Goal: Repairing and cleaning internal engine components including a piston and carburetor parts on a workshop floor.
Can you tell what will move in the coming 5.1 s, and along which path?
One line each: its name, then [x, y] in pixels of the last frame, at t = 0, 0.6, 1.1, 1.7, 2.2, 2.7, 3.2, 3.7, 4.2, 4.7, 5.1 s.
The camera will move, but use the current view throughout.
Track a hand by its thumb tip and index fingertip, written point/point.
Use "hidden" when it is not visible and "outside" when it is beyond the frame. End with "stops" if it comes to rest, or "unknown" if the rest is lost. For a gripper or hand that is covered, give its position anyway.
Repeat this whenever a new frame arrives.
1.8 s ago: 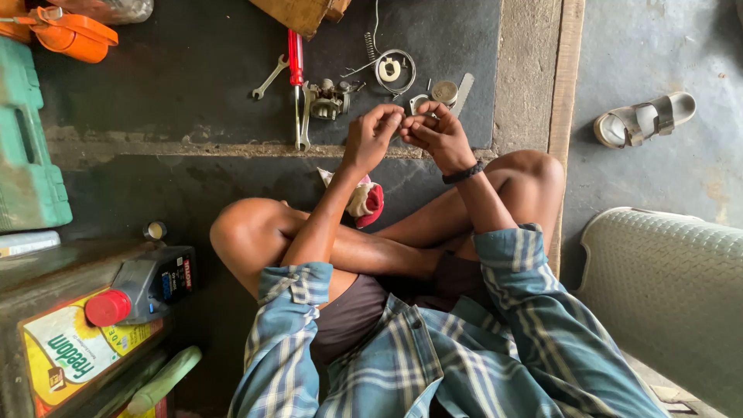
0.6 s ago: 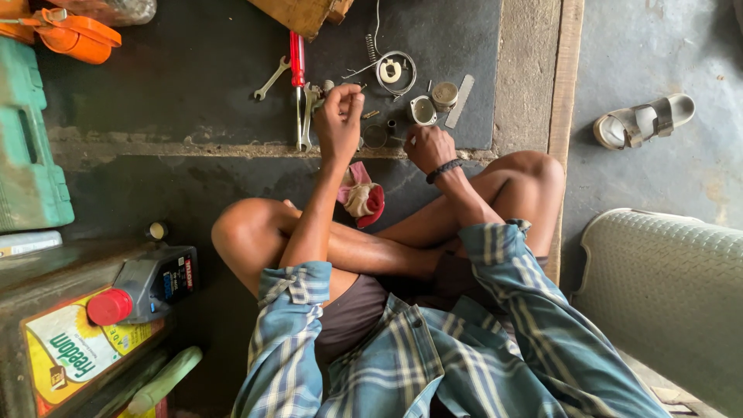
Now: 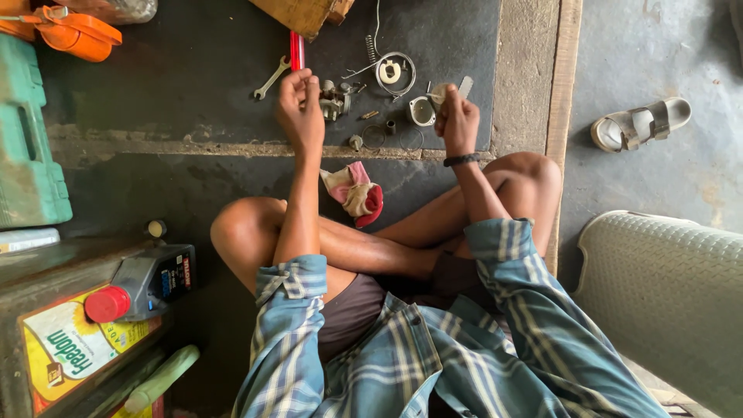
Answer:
small black cylindrical cap: [390, 127] [390, 127] [390, 127] [375, 121] [362, 116] [381, 118] [382, 120] [384, 113] [376, 120] [383, 129] [391, 137]
left hand: [313, 78]/[309, 72] [329, 80]/[326, 74] [356, 104]/[355, 96] [388, 141]/[394, 130] [357, 95]/[354, 95] [364, 113]/[380, 94] [367, 117]/[381, 95] [392, 119]/[392, 106] [392, 114]/[387, 117] [394, 137]/[389, 121] [395, 145]/[397, 131]
right hand: [454, 87]/[449, 112] [463, 91]/[464, 93] [402, 117]/[397, 113] [395, 176]/[403, 176] [393, 169]/[398, 166] [391, 168]/[396, 167] [392, 167]/[396, 166] [392, 168]/[399, 168] [391, 168]/[398, 168] [398, 174]/[399, 170] [398, 176]/[398, 172]

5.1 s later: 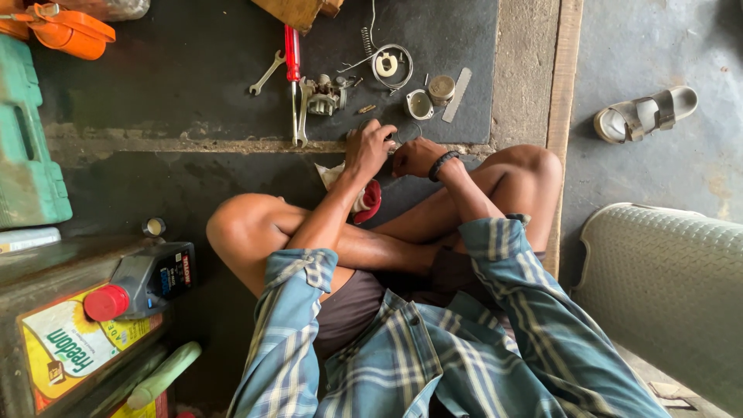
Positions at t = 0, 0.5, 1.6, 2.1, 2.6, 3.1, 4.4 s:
left hand: [393, 143]/[394, 128] [391, 140]/[391, 122] [398, 128]/[397, 112] [400, 132]/[401, 119] [397, 128]/[396, 116] [380, 115]/[377, 105] [369, 111]/[368, 101]
right hand: [395, 174]/[396, 170] [395, 172]/[397, 170] [431, 94]/[429, 94] [413, 134]/[437, 154] [412, 135]/[424, 145] [392, 132]/[393, 120] [403, 123]/[386, 117]

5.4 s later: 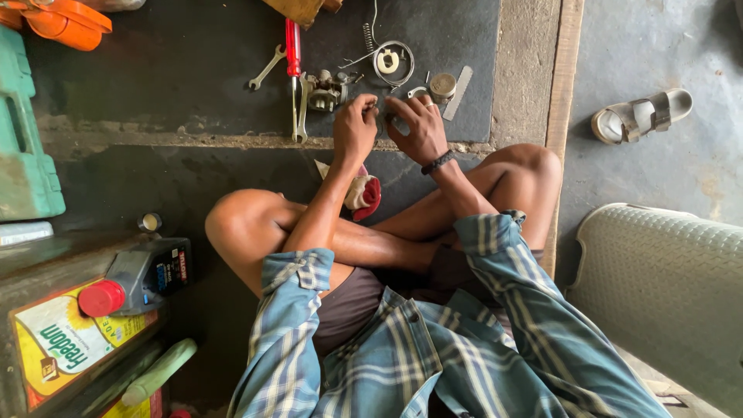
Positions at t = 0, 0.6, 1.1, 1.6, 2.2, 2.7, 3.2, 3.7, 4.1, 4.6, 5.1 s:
left hand: [373, 107]/[373, 98] [375, 107]/[373, 98] [375, 106]/[374, 98] [375, 106]/[374, 98] [375, 107]/[373, 94] [372, 116]/[379, 91] [335, 83]/[328, 70] [367, 114]/[369, 103] [361, 116]/[373, 100] [370, 114]/[369, 115] [372, 99]/[368, 98]
right hand: [392, 123]/[389, 100] [392, 123]/[389, 106] [390, 124]/[388, 108] [390, 125]/[387, 112] [388, 123]/[389, 106] [387, 116]/[387, 106] [385, 132]/[389, 132] [389, 143]/[391, 135] [387, 144]/[390, 138] [388, 140]/[391, 136] [392, 98]/[397, 96]

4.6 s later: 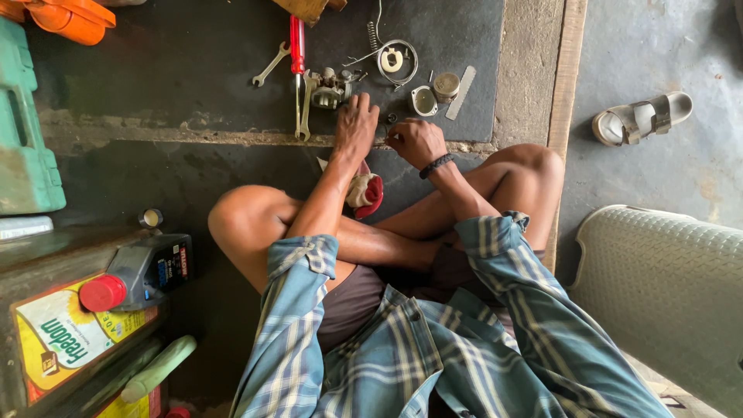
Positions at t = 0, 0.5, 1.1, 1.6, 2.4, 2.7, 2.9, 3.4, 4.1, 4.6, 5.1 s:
coiled steel wire cable: [397, 62] [397, 62] [396, 56] [413, 42] [595, 115] [613, 173] [603, 173] [598, 103] [437, 132] [412, 144] [411, 142]
small brass carburetor jet: hidden hidden hidden [372, 95] hidden hidden hidden hidden hidden hidden [401, 114]
left hand: [371, 114]/[371, 114] [374, 98]/[369, 98] [373, 97]/[365, 88] [370, 95]/[372, 81] [376, 92]/[379, 100] [377, 95]/[379, 102] [376, 98]/[378, 103] [384, 103]/[382, 104] [404, 114]/[415, 129] [395, 111]/[403, 123] [395, 114]/[401, 123]
right hand: [389, 140]/[392, 136] [394, 97]/[399, 96] [392, 73]/[397, 68] [433, 48]/[434, 44] [583, 110]/[580, 106] [595, 158]/[595, 152] [589, 159]/[589, 155] [580, 87]/[583, 73] [438, 110]/[426, 101] [426, 120]/[402, 119] [415, 120]/[405, 122]

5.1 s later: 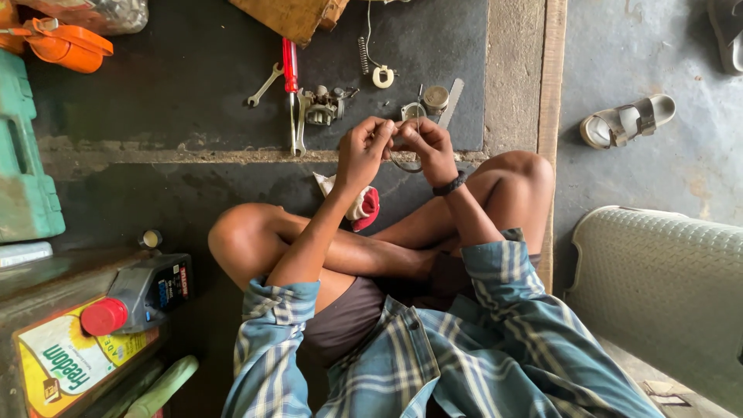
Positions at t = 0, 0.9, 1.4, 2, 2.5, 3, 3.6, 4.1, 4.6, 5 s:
coiled steel wire cable: [406, 151] [408, 156] [408, 152] [411, 158] [410, 162] [411, 165] [416, 168] [425, 166] [420, 153] [415, 151]
left hand: [390, 124]/[396, 132] [378, 120]/[381, 100] [394, 127]/[400, 112] [393, 132]/[392, 113] [391, 132]/[391, 120] [391, 133]/[394, 123] [384, 142]/[400, 127] [389, 142]/[398, 129] [383, 132]/[391, 125] [387, 131]/[390, 123]
right hand: [410, 129]/[399, 131] [401, 134]/[410, 143] [410, 129]/[417, 138] [412, 130]/[421, 138] [404, 138]/[415, 145] [402, 139]/[413, 146] [410, 139]/[415, 144] [404, 141]/[407, 145] [393, 177]/[402, 136] [410, 140]/[413, 132]

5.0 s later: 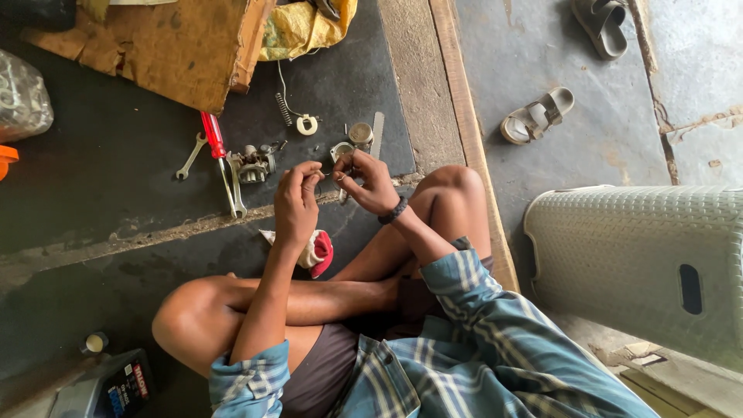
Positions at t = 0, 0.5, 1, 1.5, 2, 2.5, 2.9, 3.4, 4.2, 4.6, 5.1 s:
left hand: [314, 174]/[316, 166] [330, 179]/[327, 172] [325, 176]/[323, 192] [323, 181]/[327, 168] [324, 177]/[329, 199] [323, 177]/[323, 177] [317, 176]/[322, 176] [317, 174]/[318, 175] [328, 182]/[325, 184] [326, 180]/[323, 199] [329, 180]/[324, 196]
right hand: [339, 177]/[340, 170] [347, 171]/[349, 173] [339, 180]/[345, 178] [341, 174]/[345, 174] [342, 179]/[342, 179] [344, 176]/[345, 177] [338, 182]/[340, 175] [336, 180]/[337, 179] [336, 182]/[341, 184] stops

